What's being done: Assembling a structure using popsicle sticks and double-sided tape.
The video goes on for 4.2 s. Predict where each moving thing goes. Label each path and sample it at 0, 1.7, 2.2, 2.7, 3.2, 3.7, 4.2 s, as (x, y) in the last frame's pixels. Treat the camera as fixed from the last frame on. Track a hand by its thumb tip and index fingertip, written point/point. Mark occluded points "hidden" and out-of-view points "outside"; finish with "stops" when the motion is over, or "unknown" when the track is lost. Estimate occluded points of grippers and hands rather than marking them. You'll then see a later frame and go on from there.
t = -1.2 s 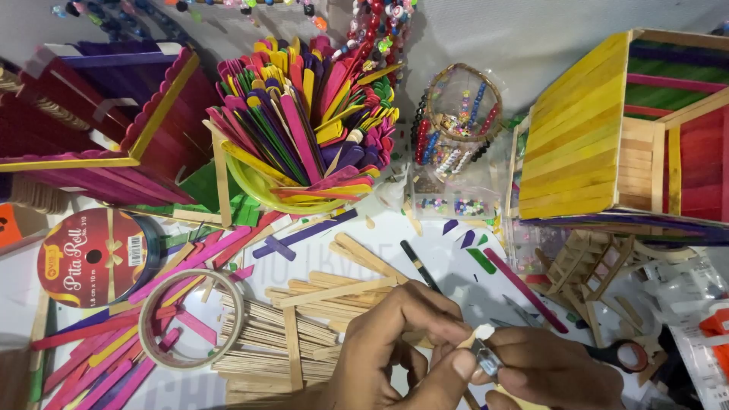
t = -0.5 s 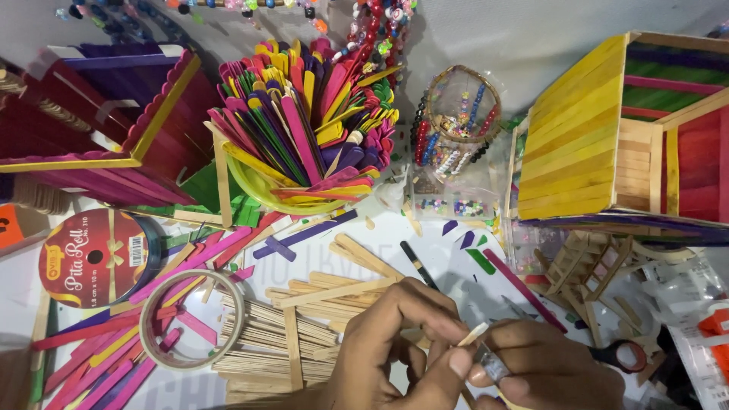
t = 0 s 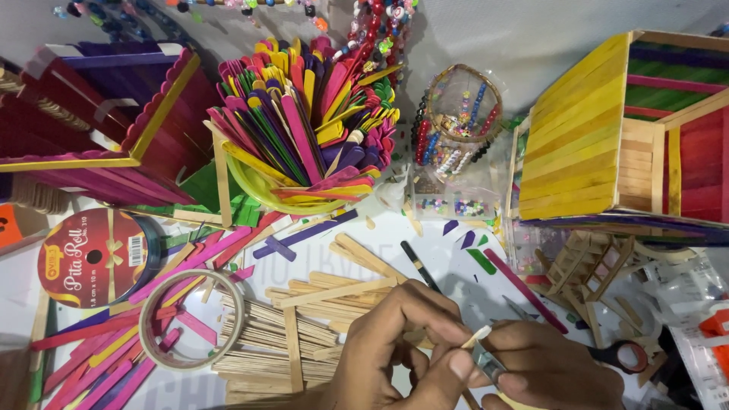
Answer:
pale yellow utility knife: (507, 385) (577, 366) (530, 389) (509, 377) (541, 403) stops
plain wooden popsicle stick: (469, 341) (492, 352) (408, 265) (450, 289) (489, 348) (506, 324) (548, 315)
L-shaped popsicle stick frame: (319, 296) (319, 296) (319, 296) hidden hidden hidden (435, 303)
left hand: (469, 352)/(459, 335) (486, 362)/(477, 355) (404, 285)/(382, 273) (444, 321)/(393, 315) (467, 371)/(443, 331) (363, 293)/(361, 268) (449, 323)/(459, 299)
right hand: (483, 386)/(504, 375) (515, 348)/(509, 384) (503, 344)/(496, 337) (535, 358)/(481, 317) (483, 360)/(480, 350) (500, 340)/(486, 319) (548, 327)/(516, 318)

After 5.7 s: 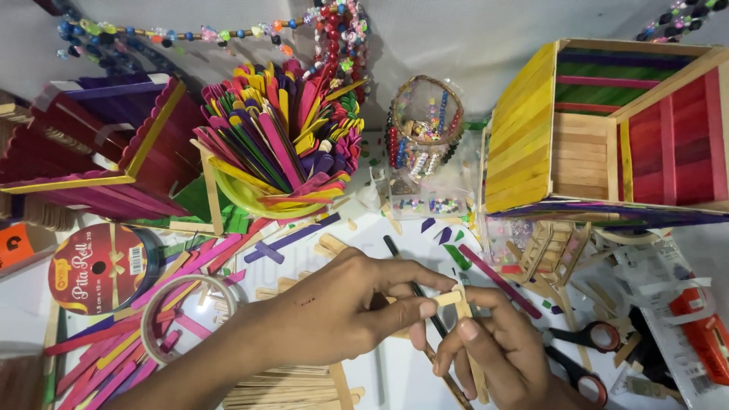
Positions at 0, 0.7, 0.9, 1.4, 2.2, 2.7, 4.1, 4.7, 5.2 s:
plain wooden popsicle stick: (472, 345) (482, 311) (475, 311) (466, 344) (461, 348) (459, 351) (468, 366) (459, 392) (461, 337)
L-shaped popsicle stick frame: (442, 300) (424, 283) (425, 284) (443, 299) (441, 300) (438, 299) (445, 324) (412, 309) (391, 300)
left hand: (429, 303)/(458, 292) (417, 293)/(431, 293) (413, 299)/(429, 295) (433, 305)/(443, 286) (426, 305)/(449, 296) (432, 303)/(450, 304) (441, 326)/(436, 323) (452, 335)/(468, 330) (415, 402)/(427, 391)
right hand: (465, 322)/(448, 298) (494, 302)/(464, 286) (486, 306)/(456, 298) (467, 312)/(446, 308) (459, 316)/(445, 305) (458, 318)/(446, 308) (469, 327)/(457, 325) (466, 315)/(461, 323) (467, 310)/(460, 316)

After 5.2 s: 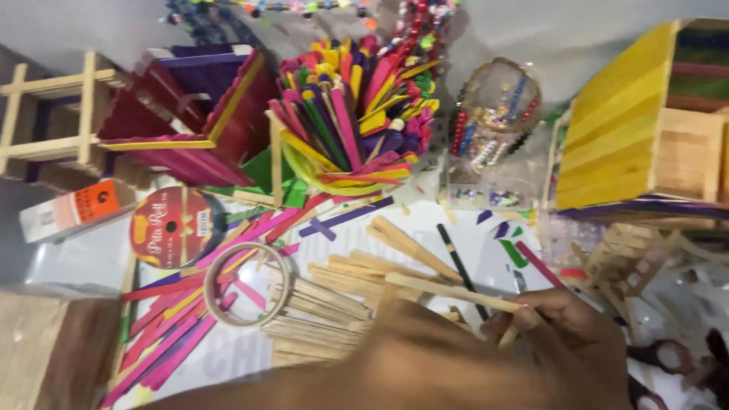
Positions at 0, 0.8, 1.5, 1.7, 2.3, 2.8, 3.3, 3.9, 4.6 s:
plain wooden popsicle stick: (509, 336) (516, 360) (500, 367) (488, 368) (480, 383) (377, 338) (368, 353) (412, 377) (412, 377)
L-shaped popsicle stick frame: (439, 289) (443, 294) (429, 307) (419, 311) (416, 345) (324, 303) (314, 305) (320, 305) (327, 306)
plain wooden popsicle stick: hidden (429, 321) (429, 321) (429, 321) (429, 321) (403, 330) (415, 322) (437, 330) (456, 365)
left hand: (496, 384)/(508, 376) (411, 285)/(397, 303) (386, 294)/(372, 300) (368, 301)/(363, 310) (430, 358)/(428, 344) (301, 308)/(311, 316) (295, 335)/(334, 311) (416, 315)/(439, 279) (435, 368)/(435, 358)
right hand: (519, 308)/(509, 314) (530, 298)/(512, 312) (515, 317)/(503, 332) (502, 325)/(501, 328) (480, 345)/(482, 348) (436, 346)/(434, 330) (465, 332)/(465, 334) (480, 336)/(489, 342) (455, 375)/(465, 365)

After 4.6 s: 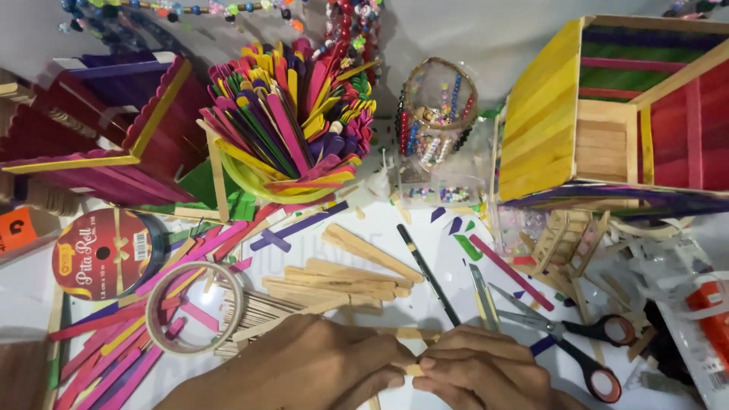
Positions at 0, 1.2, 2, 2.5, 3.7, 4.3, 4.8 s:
roll of double-sided tape: (195, 307) (199, 296) (497, 356) (445, 299) (453, 306) (461, 320) (441, 319)
plain wooden popsicle stick: (412, 369) (232, 301) outside (391, 326) (386, 335) (412, 372) (400, 343)
left hand: (395, 374)/(396, 364) (244, 334)/(213, 321) (448, 396)/(399, 371) (367, 289)/(389, 304) (412, 307)/(390, 319) (434, 329)/(415, 326) (390, 306)/(401, 315)
right hand: (416, 378)/(425, 367) (430, 336)/(436, 328) (507, 358)/(504, 306) (470, 311)/(485, 284) (484, 323)/(498, 289) (469, 332)/(482, 299) (466, 332)/(481, 302)

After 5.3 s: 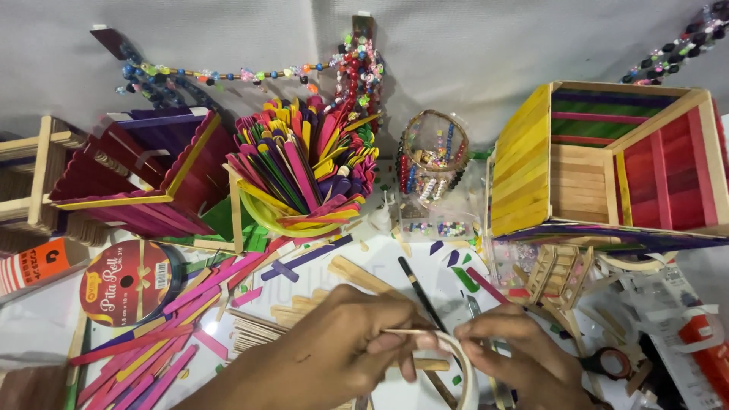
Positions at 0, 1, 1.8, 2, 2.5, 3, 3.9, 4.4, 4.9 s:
roll of double-sided tape: (442, 367) (425, 354) (429, 375) (419, 372) hidden hidden (423, 314) hidden hidden
plain wooden popsicle stick: (401, 331) (399, 341) (417, 317) (409, 312) (420, 317) (421, 323) (416, 336) (420, 319) (444, 324)
left hand: (415, 336)/(431, 350) (412, 324)/(420, 341) (424, 327)/(401, 337) (440, 338)/(397, 337) (428, 336)/(397, 351) (420, 346)/(403, 355) (430, 355)/(389, 362) (428, 331)/(403, 336) (438, 324)/(441, 339)
right hand: (481, 408)/(465, 346) (453, 367)/(474, 355) (448, 363)/(443, 353) (443, 343)/(441, 340) (443, 345)/(448, 308) (437, 342)/(434, 330) (493, 349)/(490, 351) (471, 359)/(480, 351) (470, 341)/(478, 344)

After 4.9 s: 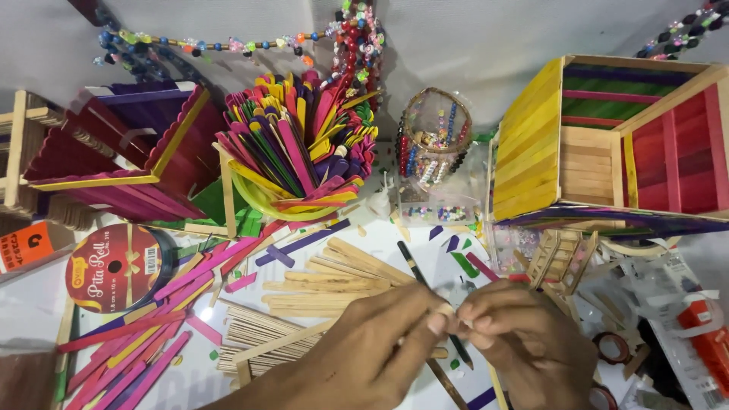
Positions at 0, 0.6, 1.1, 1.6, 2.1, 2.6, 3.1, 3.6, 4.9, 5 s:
plain wooden popsicle stick: (444, 311) (435, 361) (441, 360) (448, 363) (460, 361) (456, 367) (450, 368) (432, 384) hidden hidden
left hand: (439, 312)/(441, 326) (456, 338)/(455, 306) (455, 346)/(441, 319) (458, 356)/(442, 323) (454, 340)/(452, 322) (457, 336)/(457, 326) (447, 337)/(448, 325) (446, 341)/(445, 328) (450, 339)/(445, 335) (449, 342)/(444, 337)
right hand: (471, 328)/(479, 331) (470, 327)/(480, 321) (470, 321)/(468, 323) (466, 326)/(464, 324) (472, 323)/(472, 320) (469, 326)/(473, 327) (468, 333)/(463, 328) (459, 331)/(461, 330) (462, 343)/(465, 336) (463, 347)/(465, 338)

